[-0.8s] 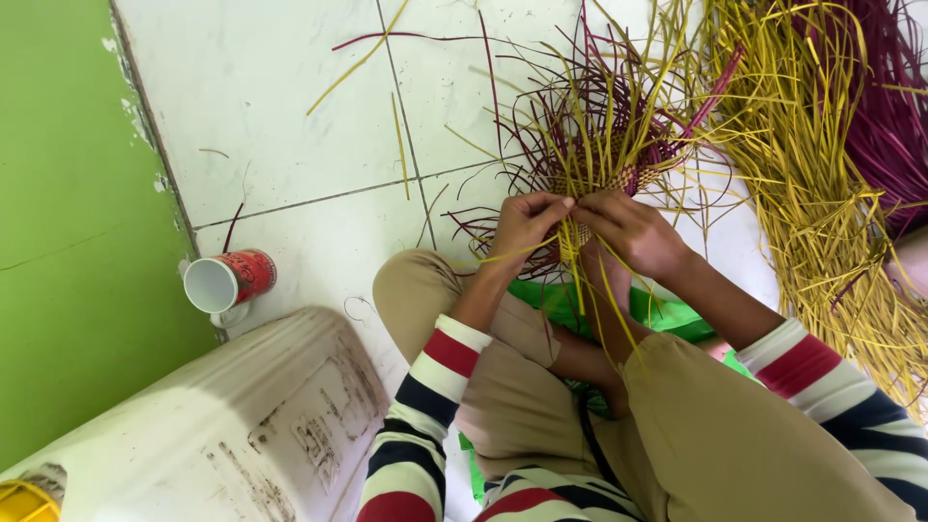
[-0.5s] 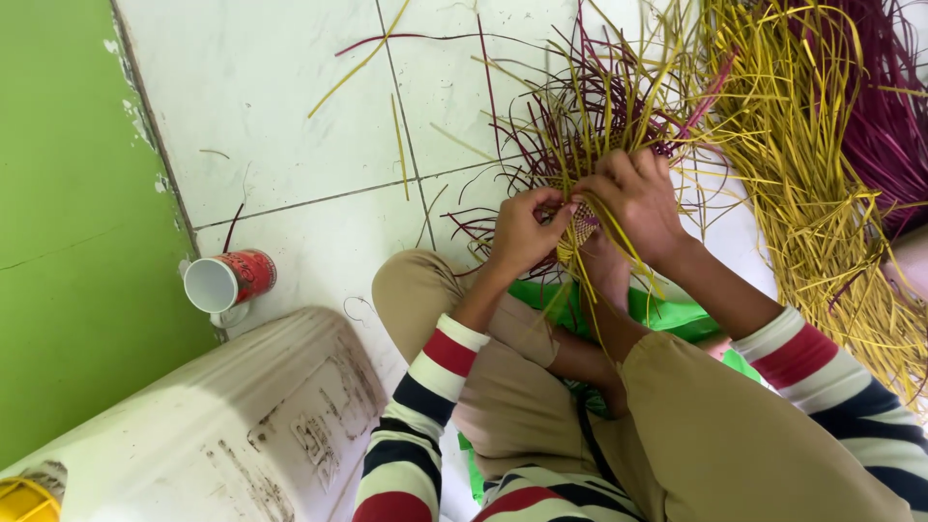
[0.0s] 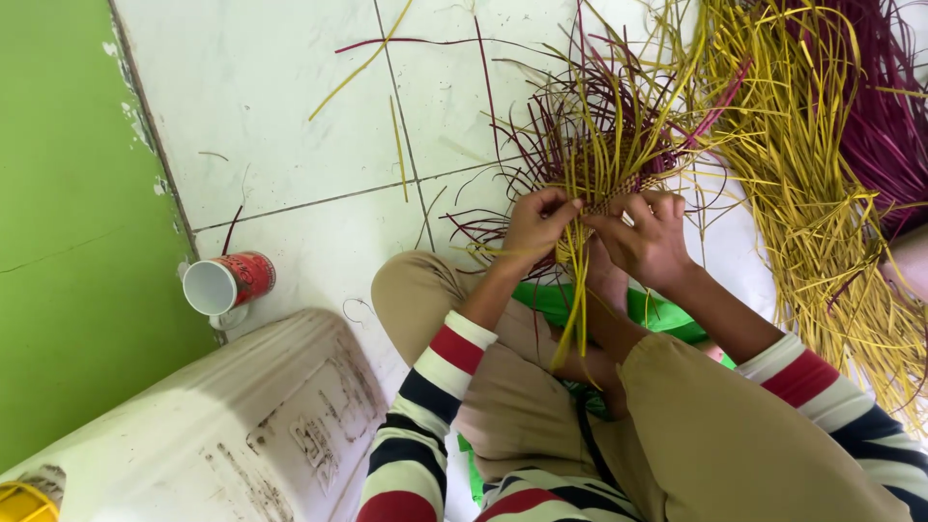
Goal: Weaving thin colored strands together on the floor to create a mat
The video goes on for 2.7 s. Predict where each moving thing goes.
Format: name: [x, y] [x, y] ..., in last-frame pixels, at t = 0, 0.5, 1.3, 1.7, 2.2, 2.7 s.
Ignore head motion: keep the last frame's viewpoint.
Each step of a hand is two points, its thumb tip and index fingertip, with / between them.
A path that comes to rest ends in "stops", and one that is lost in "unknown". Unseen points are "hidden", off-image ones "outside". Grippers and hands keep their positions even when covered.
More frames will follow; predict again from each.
left hand: [579, 205]/[577, 212] [586, 201]/[583, 204] [599, 206]/[593, 199] [595, 203]/[593, 201] [586, 201]/[586, 197] [602, 207]/[596, 205]
right hand: [597, 220]/[591, 222] [598, 200]/[601, 196] [597, 195]/[601, 193] [599, 198]/[606, 188] [602, 215]/[607, 216] [561, 272]/[538, 265]

